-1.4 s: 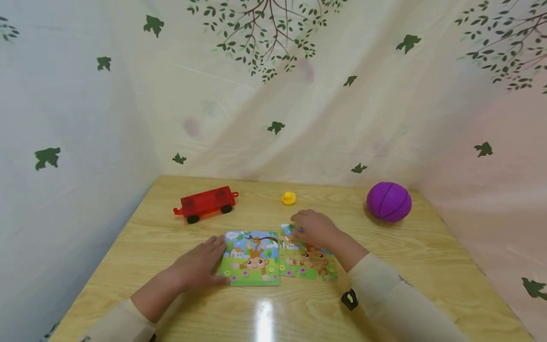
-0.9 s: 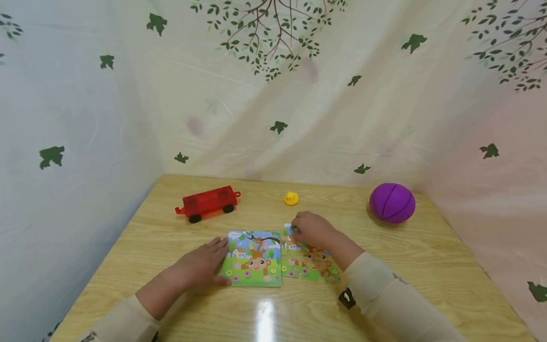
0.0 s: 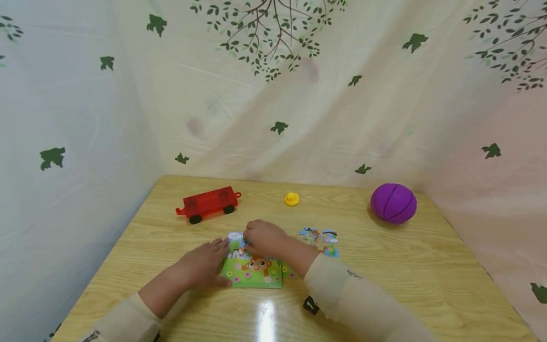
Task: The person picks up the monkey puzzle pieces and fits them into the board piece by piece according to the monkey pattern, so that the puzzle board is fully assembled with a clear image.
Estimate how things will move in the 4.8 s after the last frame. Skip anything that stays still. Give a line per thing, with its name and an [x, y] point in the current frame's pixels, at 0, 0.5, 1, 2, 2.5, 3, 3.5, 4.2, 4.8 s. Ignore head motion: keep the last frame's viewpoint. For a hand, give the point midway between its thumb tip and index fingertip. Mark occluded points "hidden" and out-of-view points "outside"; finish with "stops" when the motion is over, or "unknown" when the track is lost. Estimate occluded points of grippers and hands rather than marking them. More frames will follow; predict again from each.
puzzle piece with monkey tail and branch: [309, 235] [309, 235] [309, 235] [309, 234] [304, 227] [265, 235] [251, 241] [252, 241] [255, 241]
right hand: [247, 245] [243, 246] [245, 244] [317, 236] [312, 233] [272, 239] [259, 245] [258, 246] [265, 239]

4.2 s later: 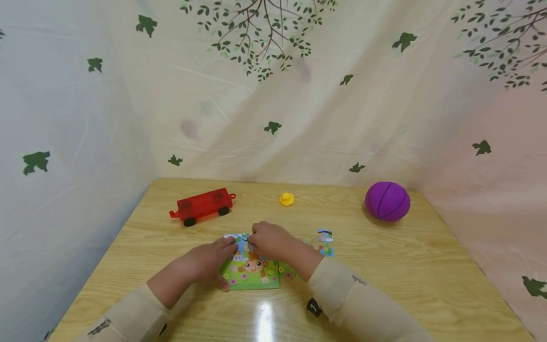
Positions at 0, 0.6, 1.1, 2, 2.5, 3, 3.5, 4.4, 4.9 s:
puzzle piece with sky and branch end: [325, 237] [325, 237] [325, 237] [325, 236] [316, 230] [282, 234] [265, 243] [264, 243] [268, 239]
right hand: [253, 247] [260, 239] [314, 227] [326, 237] [315, 230] [281, 236] [266, 243] [264, 244] [287, 243]

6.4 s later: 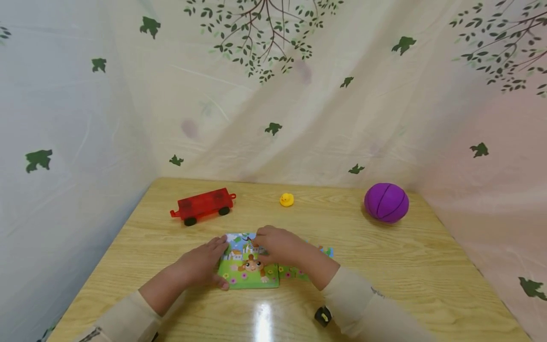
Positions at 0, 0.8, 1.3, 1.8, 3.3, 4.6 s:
puzzle piece with little house: [251, 250] [234, 255] [232, 254] [237, 258] stops
puzzle piece with monkey face: [309, 252] [309, 252] [309, 252] [309, 252] [301, 249] [253, 259]
right hand: [257, 254] [240, 260] [239, 261] [252, 251] [303, 248] [254, 262]

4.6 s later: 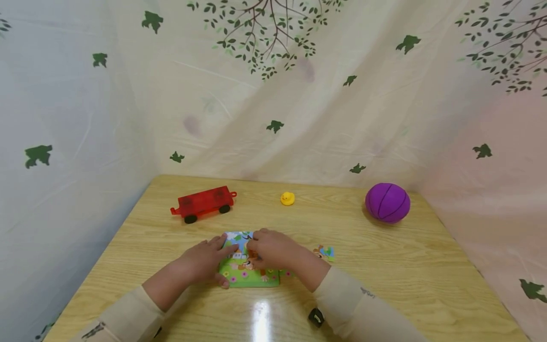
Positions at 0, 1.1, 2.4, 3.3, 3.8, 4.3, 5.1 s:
puzzle piece with monkey ear and tree: [325, 253] [325, 253] [325, 253] [325, 251] [324, 249] [293, 246] [265, 255]
right hand: [253, 259] [252, 260] [252, 251] [327, 253] [325, 251] [294, 247] [263, 257]

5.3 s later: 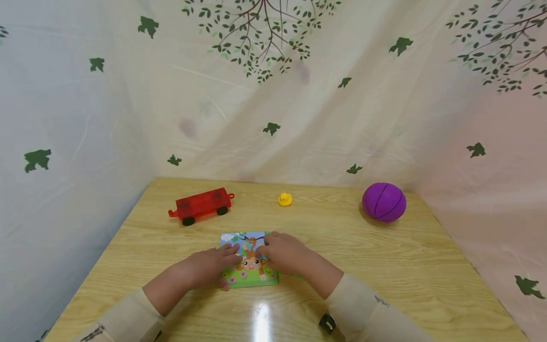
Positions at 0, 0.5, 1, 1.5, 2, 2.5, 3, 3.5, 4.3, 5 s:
green puzzle piece with flowers: hidden hidden hidden [285, 268] [278, 264] [243, 272] [231, 275] stops
left hand: [236, 273] [236, 274] [235, 268] [233, 267] [232, 267] [232, 267] [231, 262] stops
right hand: [261, 259] [263, 259] [275, 257] [290, 271] [283, 266] [251, 276] [241, 279] [238, 281] [242, 280] [302, 268]

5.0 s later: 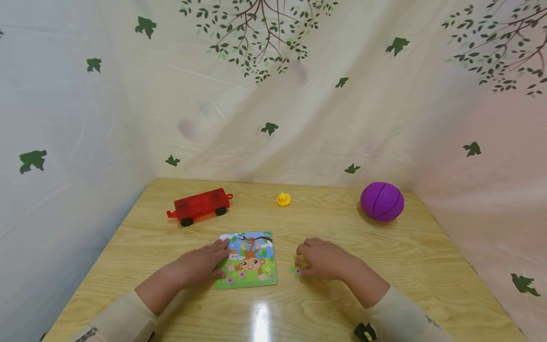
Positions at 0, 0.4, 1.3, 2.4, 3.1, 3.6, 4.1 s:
green puzzle piece with monkey chin: [299, 269] [298, 267] [249, 272] [245, 276] stops
green puzzle piece with monkey hand: [323, 268] [323, 268] [323, 268] [323, 268] [323, 269] [323, 270] [295, 268]
right hand: [300, 267] [301, 271] [253, 272] [249, 283] [302, 265] [322, 273] [294, 271]

